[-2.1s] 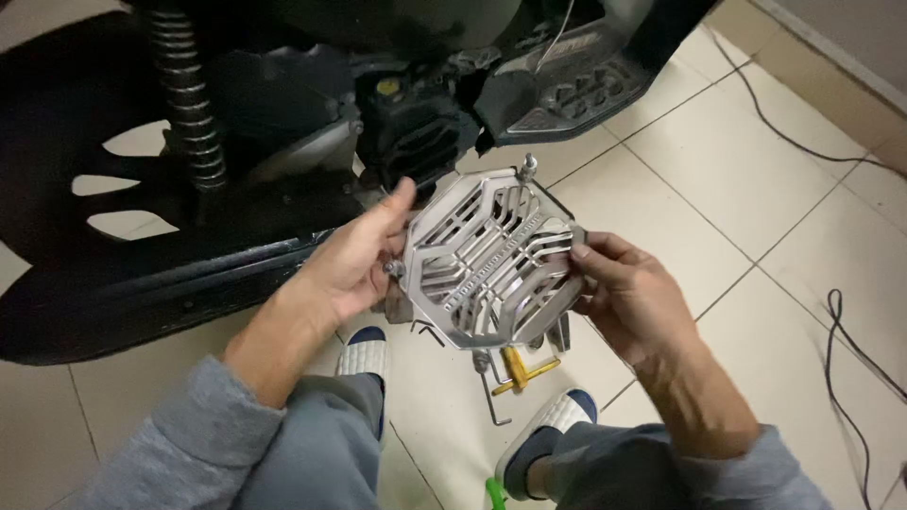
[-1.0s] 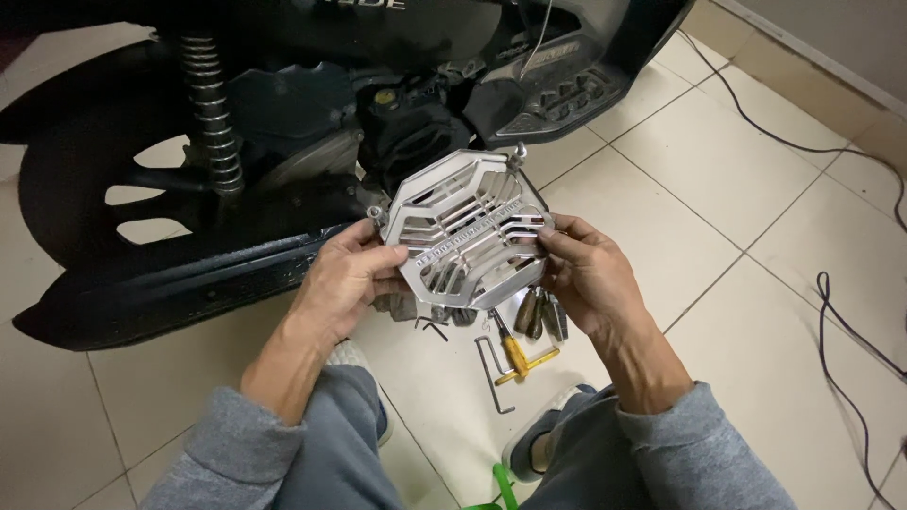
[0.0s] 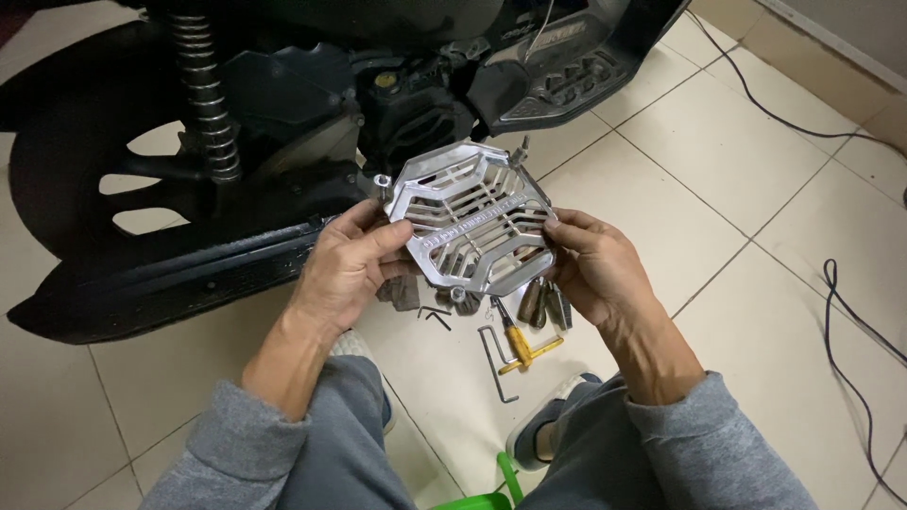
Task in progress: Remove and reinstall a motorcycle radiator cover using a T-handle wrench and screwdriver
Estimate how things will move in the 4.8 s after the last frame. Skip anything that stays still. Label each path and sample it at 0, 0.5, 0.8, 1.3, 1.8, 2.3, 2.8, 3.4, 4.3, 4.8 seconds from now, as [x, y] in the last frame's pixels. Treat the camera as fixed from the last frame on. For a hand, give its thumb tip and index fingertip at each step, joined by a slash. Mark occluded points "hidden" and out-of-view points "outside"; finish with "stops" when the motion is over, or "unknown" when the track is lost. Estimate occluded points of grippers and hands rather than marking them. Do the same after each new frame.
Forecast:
silver slotted radiator cover: [469, 220] [477, 213] [475, 207] [494, 198] [480, 192] [482, 192] [513, 225] [522, 229] [519, 243] [518, 247]
left hand: [417, 223]/[405, 210] [419, 225]/[407, 204] [409, 216]/[403, 203] [432, 211]/[424, 209] [504, 235]/[493, 204] [477, 228]/[484, 227] [488, 262]/[492, 260] [494, 269]/[497, 269] [494, 271]/[486, 284] [497, 273]/[485, 287]
right hand: [544, 222]/[536, 214] [550, 217]/[546, 208] [540, 220]/[544, 206] [548, 230]/[556, 212] [500, 261]/[493, 245] [465, 274]/[468, 244] [491, 232]/[498, 220] [509, 235]/[514, 228] [513, 229]/[511, 219] [504, 242]/[509, 236]

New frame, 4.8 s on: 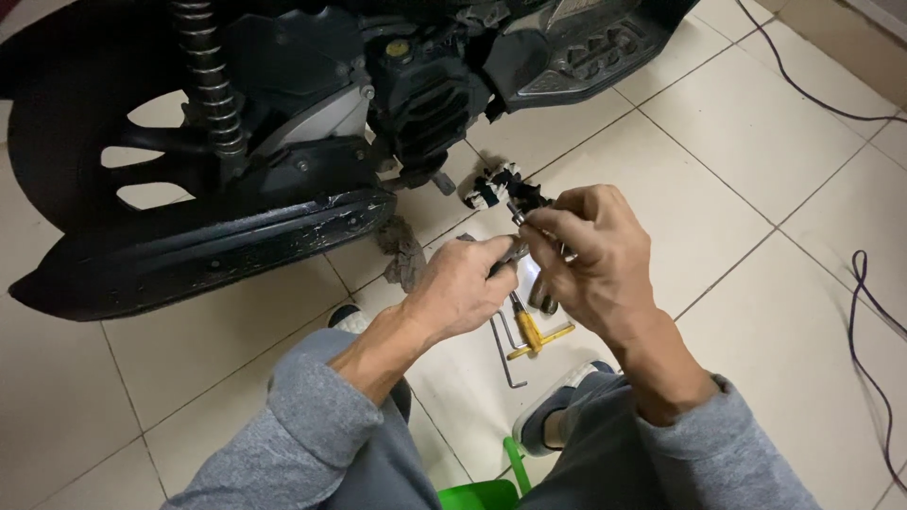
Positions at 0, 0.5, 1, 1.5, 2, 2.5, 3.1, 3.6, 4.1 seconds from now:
silver slotted radiator cover: [539, 235] [537, 235] [537, 237] [533, 234] [540, 233] [525, 210] [521, 206] stops
left hand: [515, 262]/[501, 277] [511, 266]/[507, 276] [508, 260]/[501, 271] [511, 260]/[500, 273] [509, 246]/[524, 238] [465, 207]/[470, 188] [467, 202]/[469, 186] [453, 190]/[460, 184] [438, 173]/[461, 182]
right hand: [525, 229]/[530, 222] [522, 222]/[529, 218] [518, 226]/[525, 213] [527, 228]/[528, 197] [637, 168]/[643, 150] [609, 195]/[607, 172] [604, 190]/[604, 165] [595, 202]/[594, 175] [593, 203]/[594, 177]

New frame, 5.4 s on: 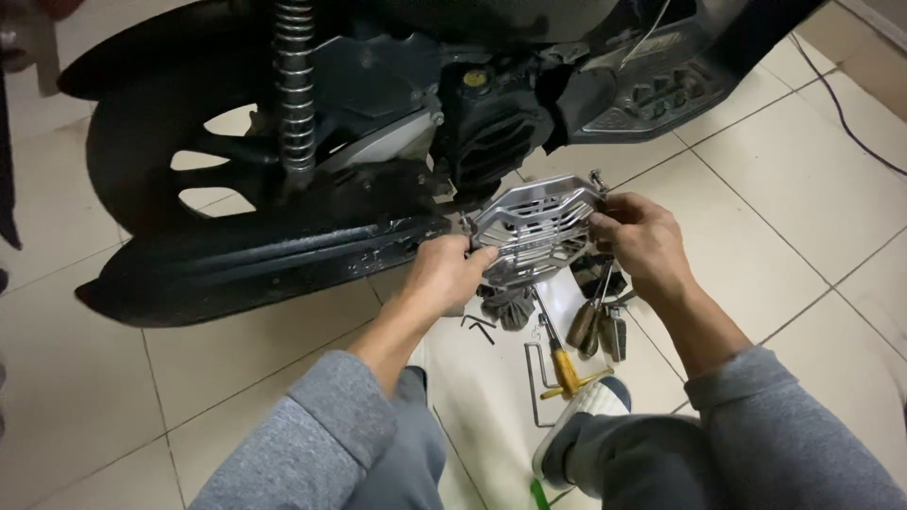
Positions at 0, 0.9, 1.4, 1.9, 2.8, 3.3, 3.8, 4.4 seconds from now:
silver slotted radiator cover: [534, 232] [529, 190] [542, 183] [542, 197] [509, 161] [503, 159] stops
left hand: [489, 249]/[476, 262] [492, 205]/[470, 212] [499, 210]/[496, 220] [494, 215]/[496, 224] [478, 188]/[453, 191] [482, 186]/[466, 185] [480, 186]/[452, 192] [483, 197]/[444, 198]
right hand: [580, 212]/[592, 199] [573, 171]/[573, 162] [583, 166]/[584, 158] [580, 187]/[584, 178] [547, 148]/[552, 139] [544, 144]/[548, 140] [546, 135]/[546, 135] [546, 135]/[549, 132]

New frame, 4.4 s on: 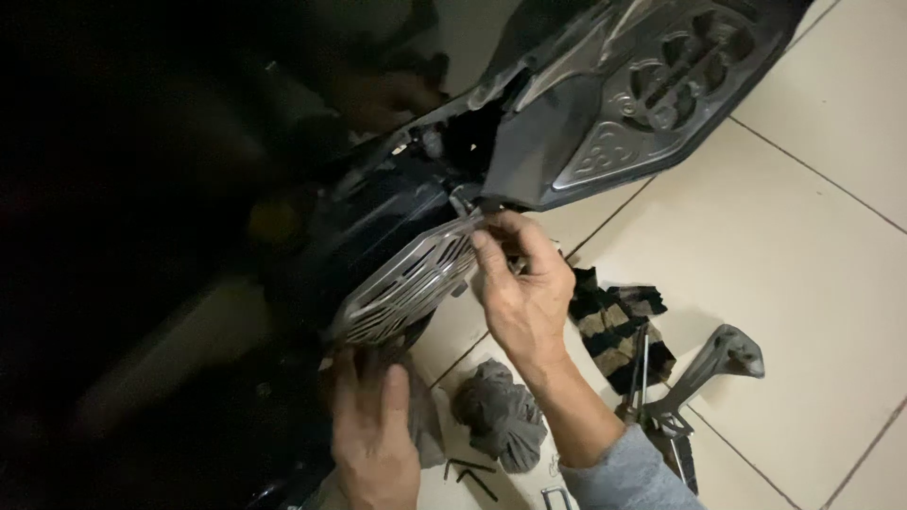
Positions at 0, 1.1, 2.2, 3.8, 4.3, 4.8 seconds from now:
yellow T-handle socket wrench: [584, 465] [584, 465] [584, 465] [584, 465] [578, 454] [607, 472]
left hand: [394, 367]/[344, 354] [441, 393]/[347, 324] [378, 285]/[267, 221] unknown
right hand: [478, 236]/[485, 223] [458, 232]/[469, 209] [474, 211]/[473, 227] [630, 488]/[636, 483] outside outside/[630, 507]

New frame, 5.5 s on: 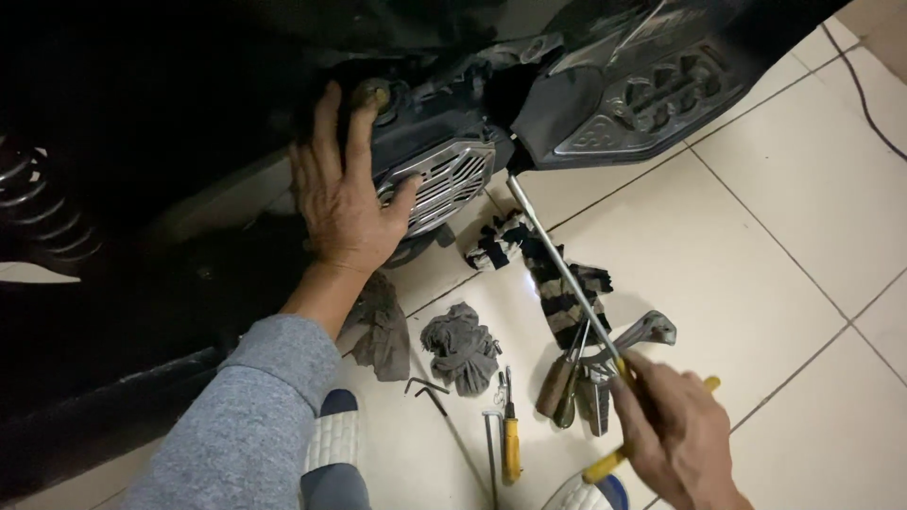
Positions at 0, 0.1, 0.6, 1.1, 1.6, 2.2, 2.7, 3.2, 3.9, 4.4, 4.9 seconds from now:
yellow T-handle socket wrench: [592, 317] [594, 300] [587, 275] [588, 268] [595, 265] [596, 259] [599, 260] [590, 256] [609, 260] stops
left hand: [419, 179]/[370, 102] [420, 175]/[366, 104] [421, 181]/[371, 98] [422, 176]/[372, 103] [422, 178]/[371, 106] [426, 181]/[373, 99] [416, 179]/[374, 93] [539, 235]/[534, 225] [566, 193]/[557, 199] stops
right hand: [613, 388]/[619, 355] [615, 364]/[616, 339] [611, 334]/[611, 312] [612, 324]/[612, 307] [620, 315]/[621, 300] [633, 311]/[601, 300] [630, 299]/[623, 289] [618, 304]/[615, 294] [737, 318]/[721, 309] [681, 367]/[660, 347] [683, 333]/[671, 344]

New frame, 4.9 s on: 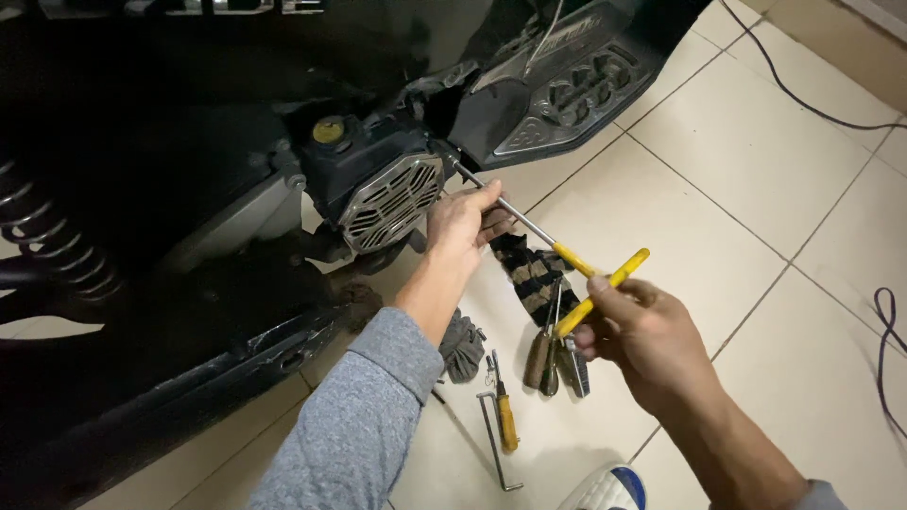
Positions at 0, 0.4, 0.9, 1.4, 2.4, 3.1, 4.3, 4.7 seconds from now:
left hand: [498, 182]/[497, 192] [505, 178]/[501, 195] [500, 182]/[489, 198] [492, 185]/[502, 188] [495, 182]/[497, 183] [495, 184]/[492, 187] [486, 177]/[490, 190] [477, 168]/[481, 183]
right hand: [589, 277]/[593, 292] [595, 300]/[582, 301] [726, 242]/[703, 246] [608, 314]/[615, 257] [629, 290]/[670, 247] [626, 306]/[664, 247] [579, 352]/[570, 265] [559, 383]/[572, 319]

